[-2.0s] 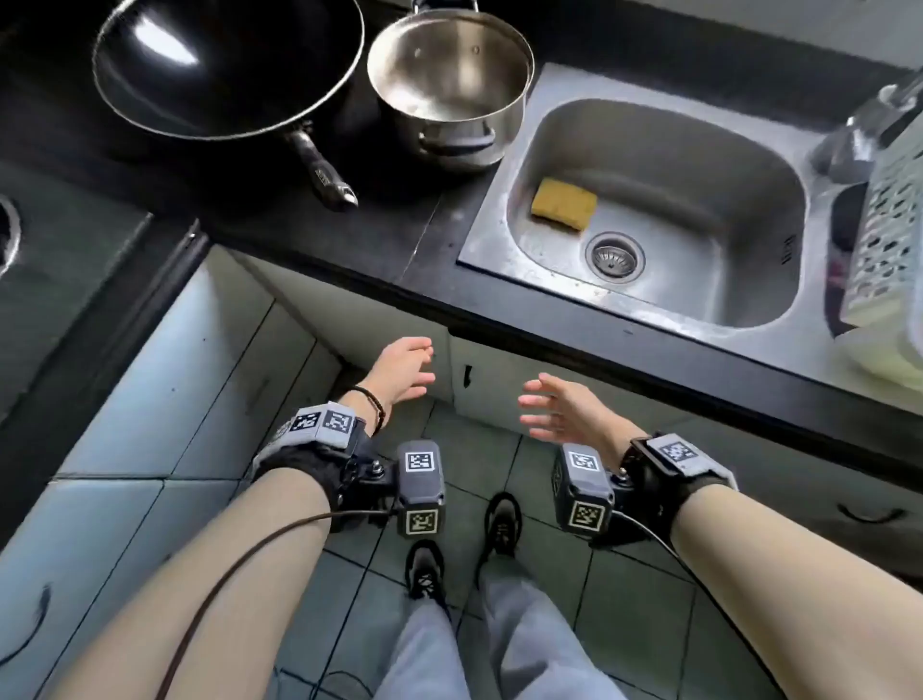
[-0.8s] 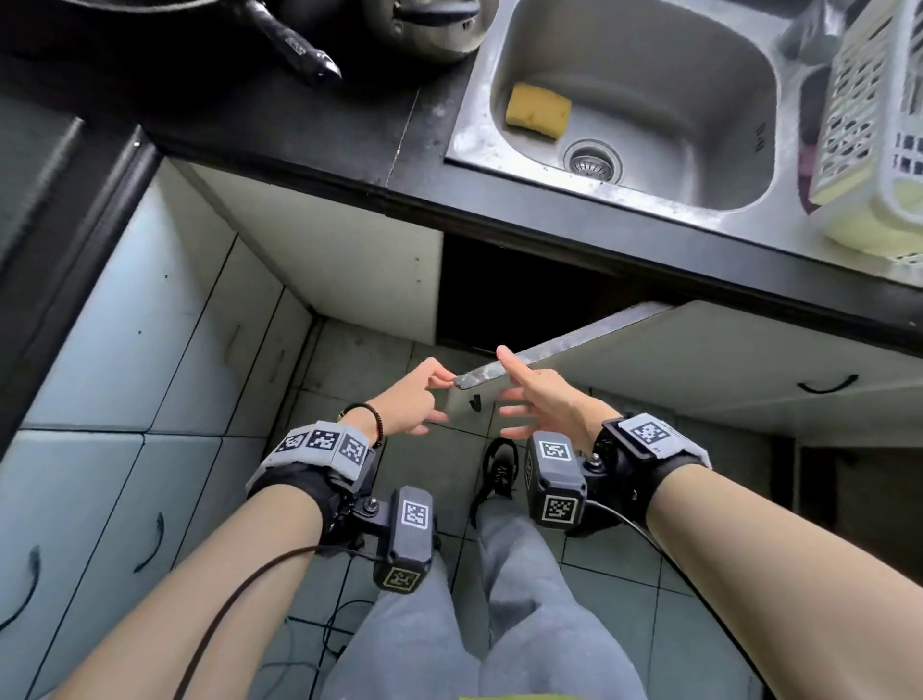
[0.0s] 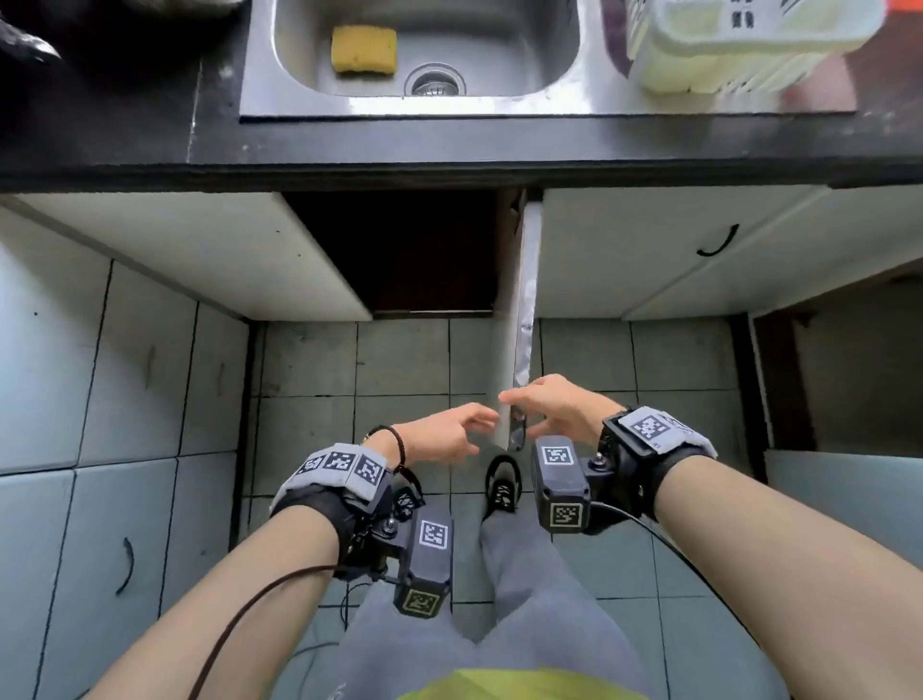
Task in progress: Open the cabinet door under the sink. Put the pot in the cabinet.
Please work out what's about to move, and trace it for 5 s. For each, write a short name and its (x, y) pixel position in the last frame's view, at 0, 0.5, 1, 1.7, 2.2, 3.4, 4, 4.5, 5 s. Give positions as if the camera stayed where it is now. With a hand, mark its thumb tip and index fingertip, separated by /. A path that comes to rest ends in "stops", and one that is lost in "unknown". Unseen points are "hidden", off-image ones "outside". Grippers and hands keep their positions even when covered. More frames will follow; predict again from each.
white cabinet door with small black handle: (518, 318) (549, 319) (552, 356) stops
plain white cabinet door: (216, 253) (216, 253) (216, 253) (216, 253) (197, 256) (80, 324) (72, 341) stops
left hand: (461, 452)/(499, 416) (547, 394)/(579, 355) (338, 328)/(360, 321) (203, 253)/(210, 235) (222, 248)/(228, 232) (15, 459)/(5, 438) (63, 379)/(96, 375) (171, 88)/(185, 95) outside
right hand: (491, 400)/(510, 408) (583, 391)/(597, 384) (481, 281)/(480, 269) (272, 229)/(304, 223) (299, 240)/(285, 226) outside (62, 322)/(74, 334) (228, 83)/(226, 95) outside/(251, 2)

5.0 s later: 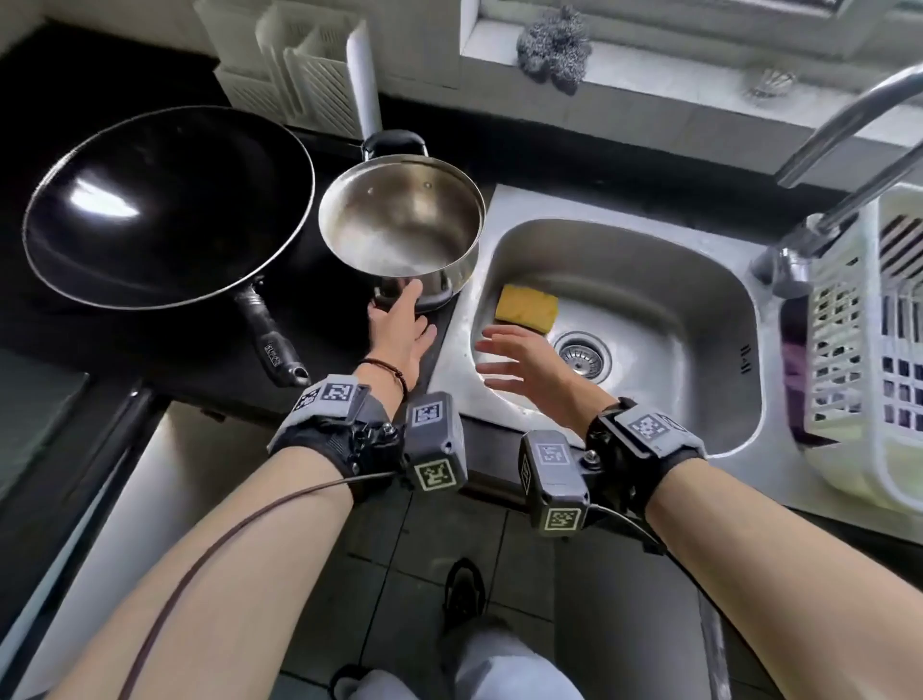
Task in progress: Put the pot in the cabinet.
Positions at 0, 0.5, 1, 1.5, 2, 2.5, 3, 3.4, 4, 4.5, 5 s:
steel two-handled pot: (402, 224) (412, 249) (460, 389) (367, 676) outside (421, 617) (453, 507) (470, 462) (507, 448) (534, 437) (547, 425)
left hand: (426, 285)/(400, 295) (412, 328)/(410, 308) (372, 492)/(393, 479) outside outside (352, 650)/(355, 647) (394, 531)/(404, 530) (416, 485)/(425, 486) (471, 480)/(475, 472) (514, 482)/(508, 463) (530, 473)/(526, 456)
right hand: (488, 342)/(478, 334) (480, 353)/(480, 335) (513, 486)/(499, 458) (477, 682)/(465, 688) (472, 657)/(462, 677) (480, 579)/(477, 600) (491, 495)/(488, 501) (501, 465)/(500, 469) (520, 480)/(525, 477) (528, 489)/(526, 487) (541, 482)/(551, 471)

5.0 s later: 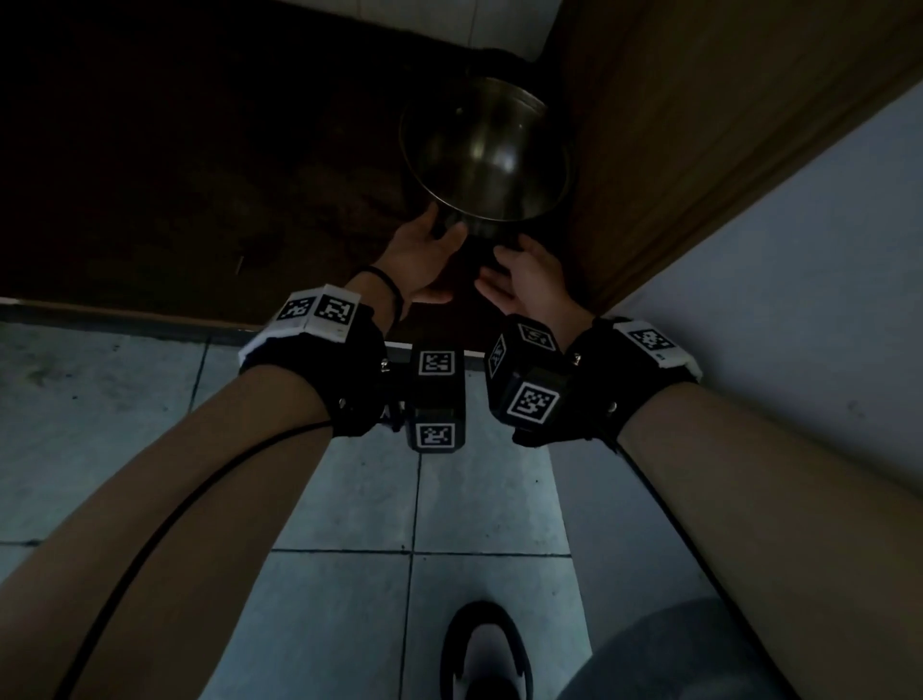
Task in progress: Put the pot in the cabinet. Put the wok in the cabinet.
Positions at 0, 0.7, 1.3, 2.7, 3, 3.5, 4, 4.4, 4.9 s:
left hand: (466, 223)/(448, 199) (89, 276)/(148, 262) unknown
right hand: (494, 252)/(511, 237) (328, 253)/(313, 296) unknown

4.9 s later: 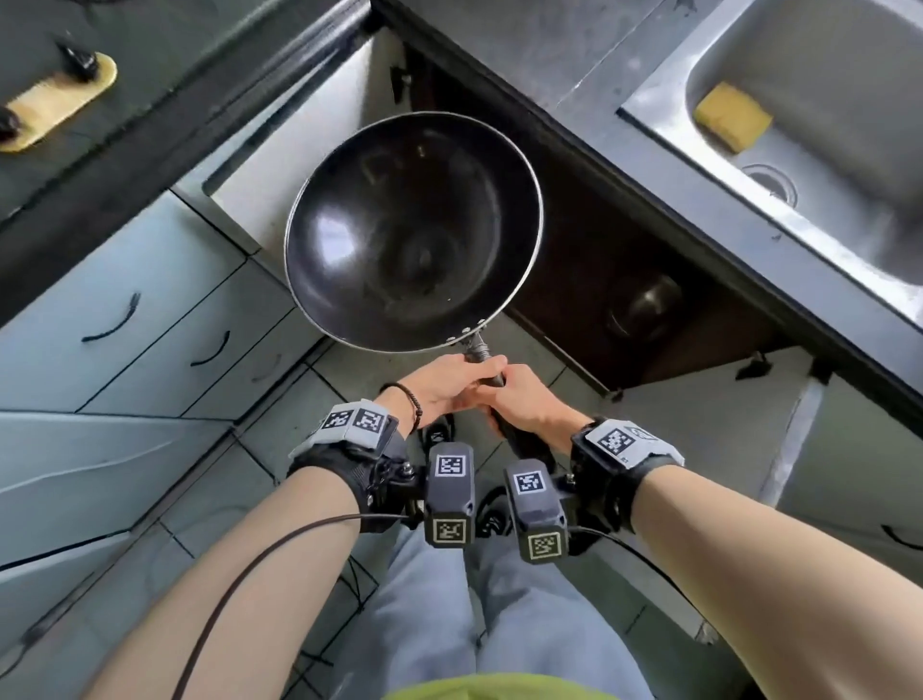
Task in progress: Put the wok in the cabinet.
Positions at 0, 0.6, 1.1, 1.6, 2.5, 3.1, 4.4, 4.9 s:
black wok with long handle: (414, 231) (454, 229) (496, 262) (511, 245) (523, 238) (535, 221) stops
left hand: (506, 360)/(506, 374) (501, 328)/(501, 350) (526, 329)/(522, 342) (529, 296)/(528, 308) (550, 296)/(546, 305) (566, 278)/(562, 283) (592, 313)/(597, 313) (616, 325)/(619, 322)
right hand: (473, 389)/(484, 407) (468, 348)/(469, 360) (500, 341)/(502, 350) (509, 309)/(509, 317) (532, 310)/(534, 316) (562, 300)/(571, 301) unknown

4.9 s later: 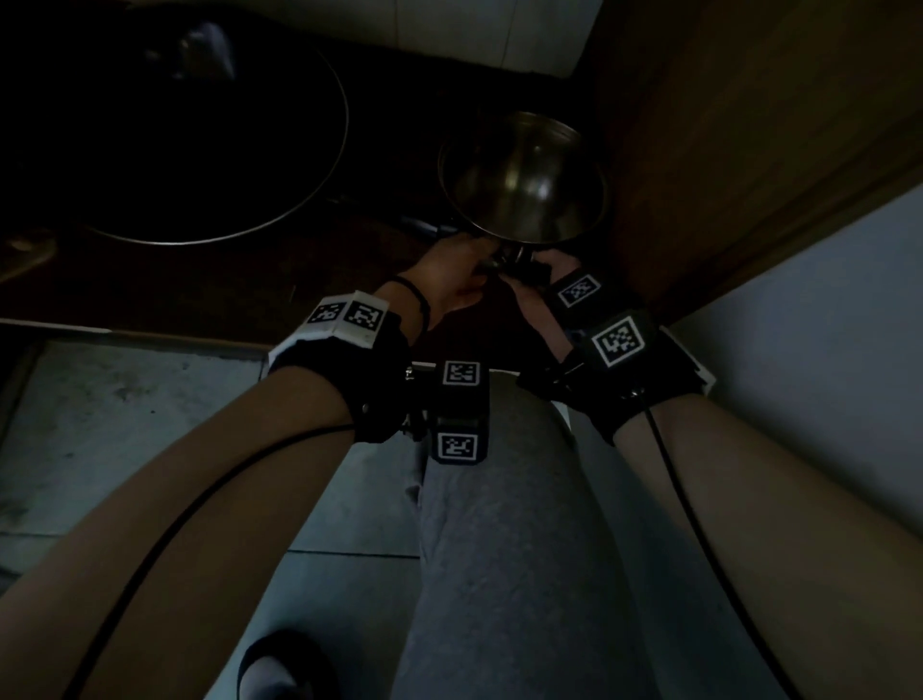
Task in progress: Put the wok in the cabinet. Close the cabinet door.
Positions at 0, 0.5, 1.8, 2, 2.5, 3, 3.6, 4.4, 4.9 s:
steel two-handled pot: (524, 180) (537, 87) (188, 106) (184, 111) (262, 118) stops
black wok with long handle: (187, 123) (187, 123) (187, 123) (187, 123) (187, 123) (216, 140) (263, 150) (166, 91) (166, 91)
left hand: (500, 243)/(498, 236) (513, 187)/(507, 170) (174, 193)/(194, 176) (189, 192)/(200, 178) (325, 233)/(338, 224) (413, 233)/(422, 215) (439, 225)/(449, 216) outside unknown

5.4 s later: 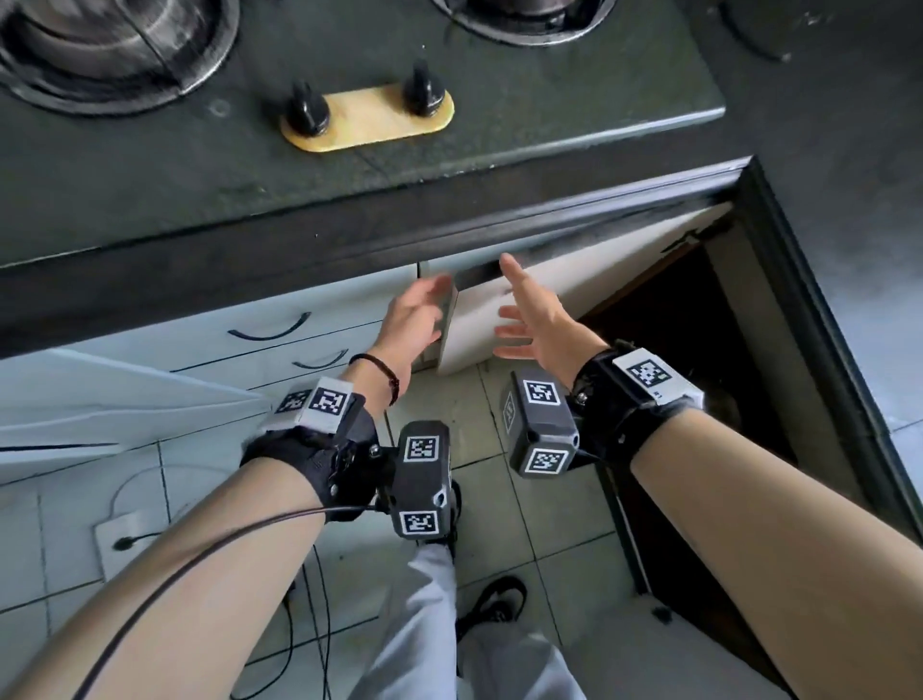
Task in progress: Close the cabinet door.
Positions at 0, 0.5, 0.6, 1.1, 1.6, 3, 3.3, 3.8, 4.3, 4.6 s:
white cabinet door with small black handle: (656, 657) (656, 657) (656, 657) (656, 657) (656, 657) (656, 657) outside (675, 697) (679, 630) (669, 602)
plain white cabinet door: (577, 286) (580, 297) (586, 304) (623, 331) (656, 355) (658, 345) stops
left hand: (436, 314)/(452, 275) (458, 345)/(490, 333) (482, 360)/(515, 356) (603, 475)/(648, 462) (745, 511)/(773, 469) outside outside outside outside (796, 589)/(815, 602)
right hand: (501, 253)/(499, 292) (518, 305)/(513, 341) (534, 328)/(527, 366) (689, 457)/(644, 443) (766, 526)/(770, 481) outside outside outside outside outside/(822, 676)

